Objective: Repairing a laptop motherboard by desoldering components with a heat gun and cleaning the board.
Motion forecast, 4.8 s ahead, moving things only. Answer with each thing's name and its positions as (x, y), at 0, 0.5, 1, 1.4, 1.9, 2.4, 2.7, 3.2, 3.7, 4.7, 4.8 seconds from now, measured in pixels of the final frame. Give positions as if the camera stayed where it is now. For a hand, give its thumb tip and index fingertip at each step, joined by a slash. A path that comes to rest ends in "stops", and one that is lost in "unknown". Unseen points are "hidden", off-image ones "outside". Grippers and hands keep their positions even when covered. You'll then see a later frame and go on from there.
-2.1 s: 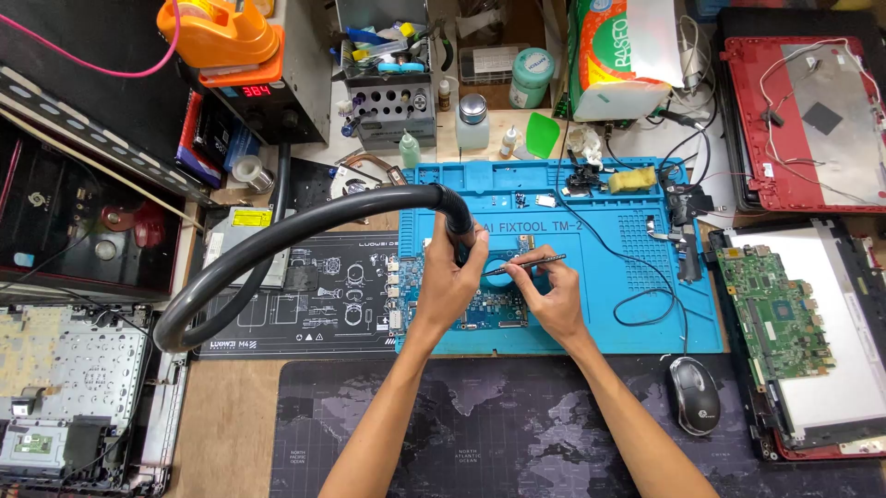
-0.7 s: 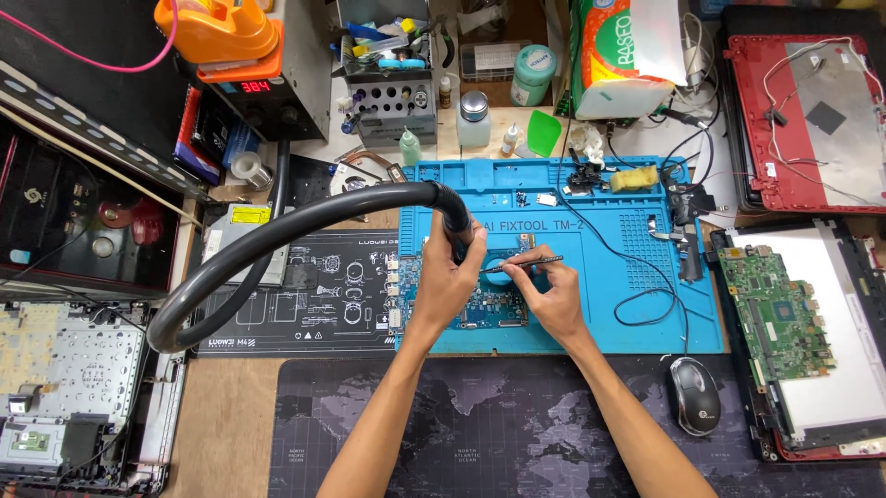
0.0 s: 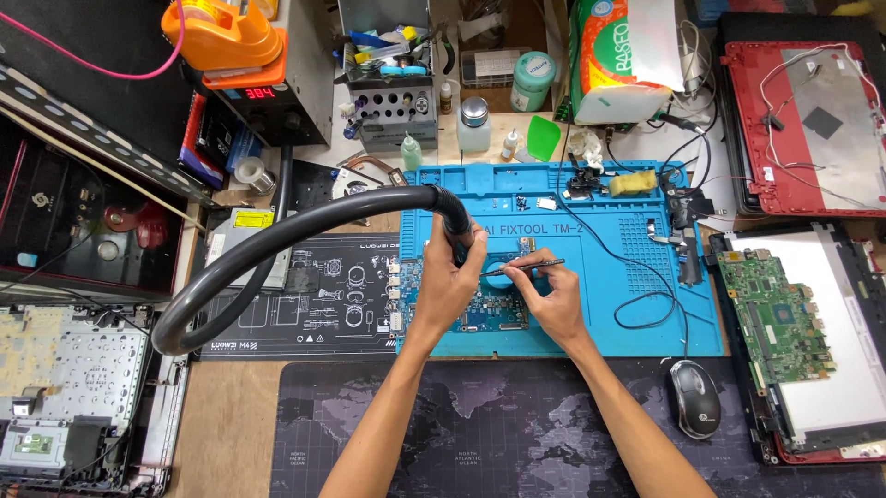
left hand: (478, 234)/(473, 201) (480, 238)/(477, 207) (480, 237)/(476, 204) (480, 236)/(475, 199) (485, 239)/(482, 206) (480, 235)/(469, 191) (476, 232)/(462, 186) (477, 233)/(472, 198) (478, 236)/(473, 197) (478, 241)/(466, 196) (477, 239)/(454, 186)

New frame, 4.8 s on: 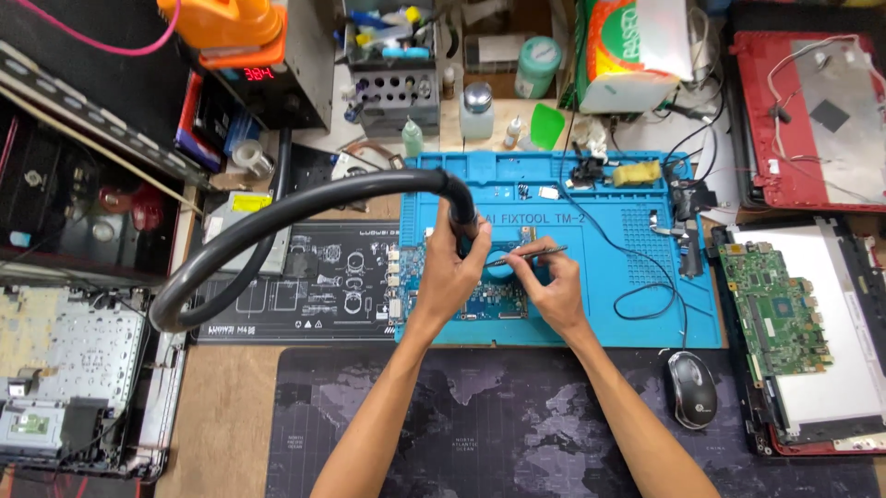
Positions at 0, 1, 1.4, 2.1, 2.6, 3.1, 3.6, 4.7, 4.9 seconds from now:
left hand: (479, 227)/(457, 172) (478, 231)/(459, 178) (479, 229)/(470, 184) (482, 228)/(470, 181) (484, 227)/(475, 182) (483, 227)/(468, 179) (484, 226)/(475, 182) stops

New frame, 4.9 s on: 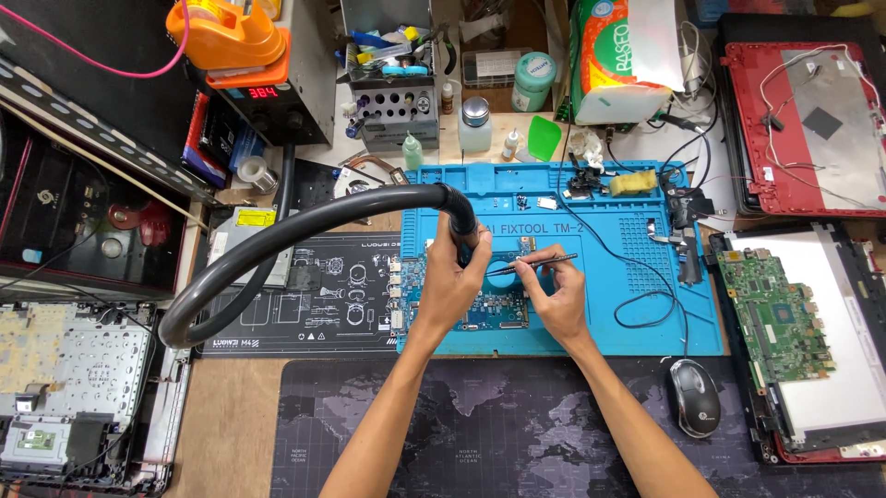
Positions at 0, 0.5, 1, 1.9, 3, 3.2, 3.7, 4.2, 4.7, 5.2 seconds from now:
left hand: (484, 237)/(474, 196) (482, 238)/(471, 193) (486, 236)/(474, 190) (481, 233)/(463, 182) (483, 236)/(472, 194) (483, 236)/(470, 191) (485, 237)/(472, 191) (483, 235)/(466, 188) stops
right hand: (517, 264)/(518, 264) (518, 263)/(518, 264) (514, 265)/(515, 264) (499, 271)/(500, 268) (507, 267)/(508, 267) (508, 267)/(508, 267) (508, 268)/(509, 266) (507, 268)/(508, 267) stops

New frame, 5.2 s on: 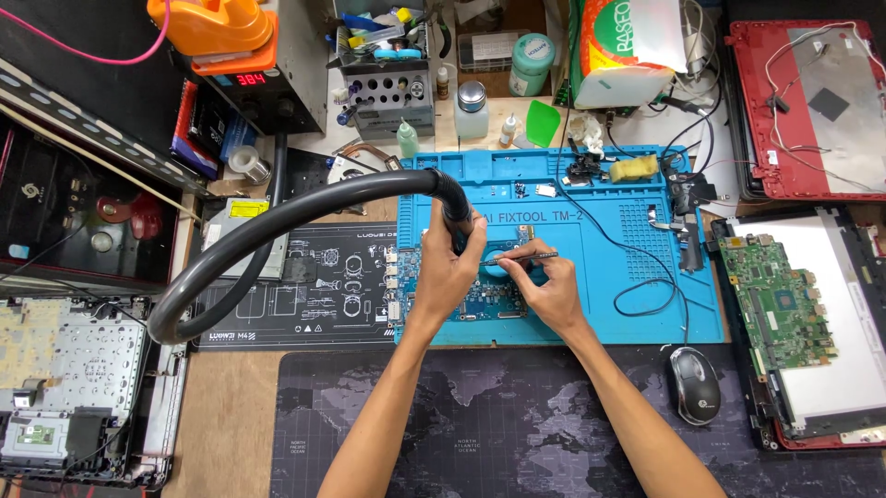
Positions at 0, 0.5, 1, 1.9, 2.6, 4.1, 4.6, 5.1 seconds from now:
left hand: (480, 224)/(459, 171) (478, 226)/(474, 192) (480, 227)/(470, 186) (481, 226)/(470, 180) (483, 224)/(479, 189) (481, 223)/(476, 186) (481, 227)/(469, 184) (479, 227)/(467, 182)

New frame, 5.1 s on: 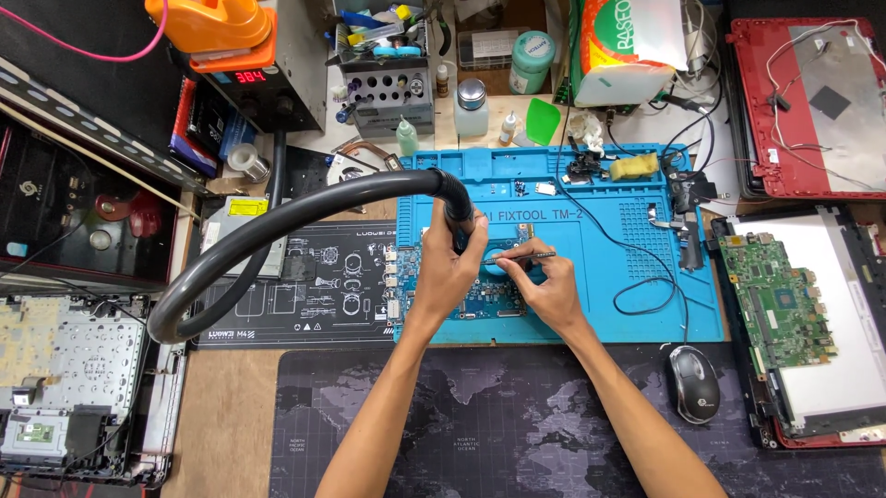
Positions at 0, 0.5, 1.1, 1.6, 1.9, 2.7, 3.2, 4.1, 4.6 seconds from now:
left hand: (479, 226)/(466, 180) (481, 222)/(474, 183) (485, 227)/(486, 213) (481, 227)/(482, 216) stops

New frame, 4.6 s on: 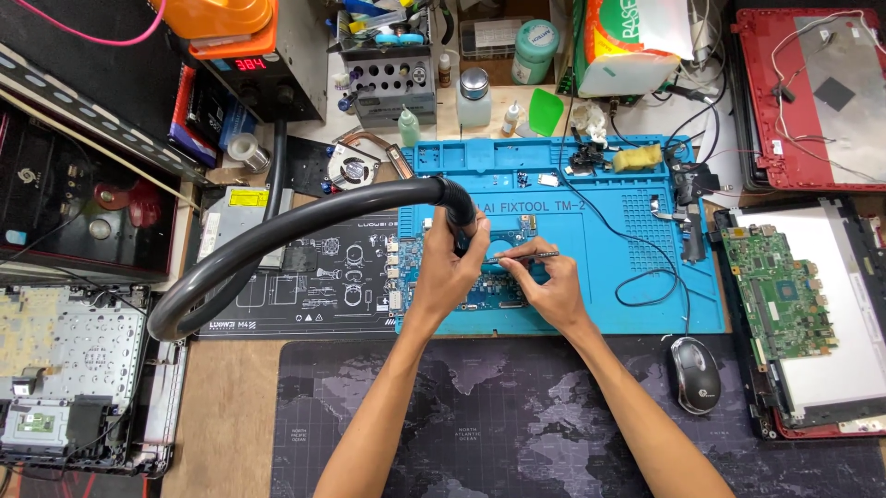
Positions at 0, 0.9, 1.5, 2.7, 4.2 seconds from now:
black hot air gun with hose: (461, 219) (428, 233) (367, 289) (391, 284) (243, 228)
metal tweezers: (523, 257) (569, 238) (572, 278) stops
left hand: (479, 221)/(482, 206) (456, 228)/(452, 231) (349, 291)/(357, 277) (369, 356)/(362, 318) (238, 279)/(215, 266)
right hand: (500, 259)/(500, 257) (559, 241)/(552, 234) (564, 284)/(582, 255) (375, 316)/(355, 302) (371, 342)/(365, 338)

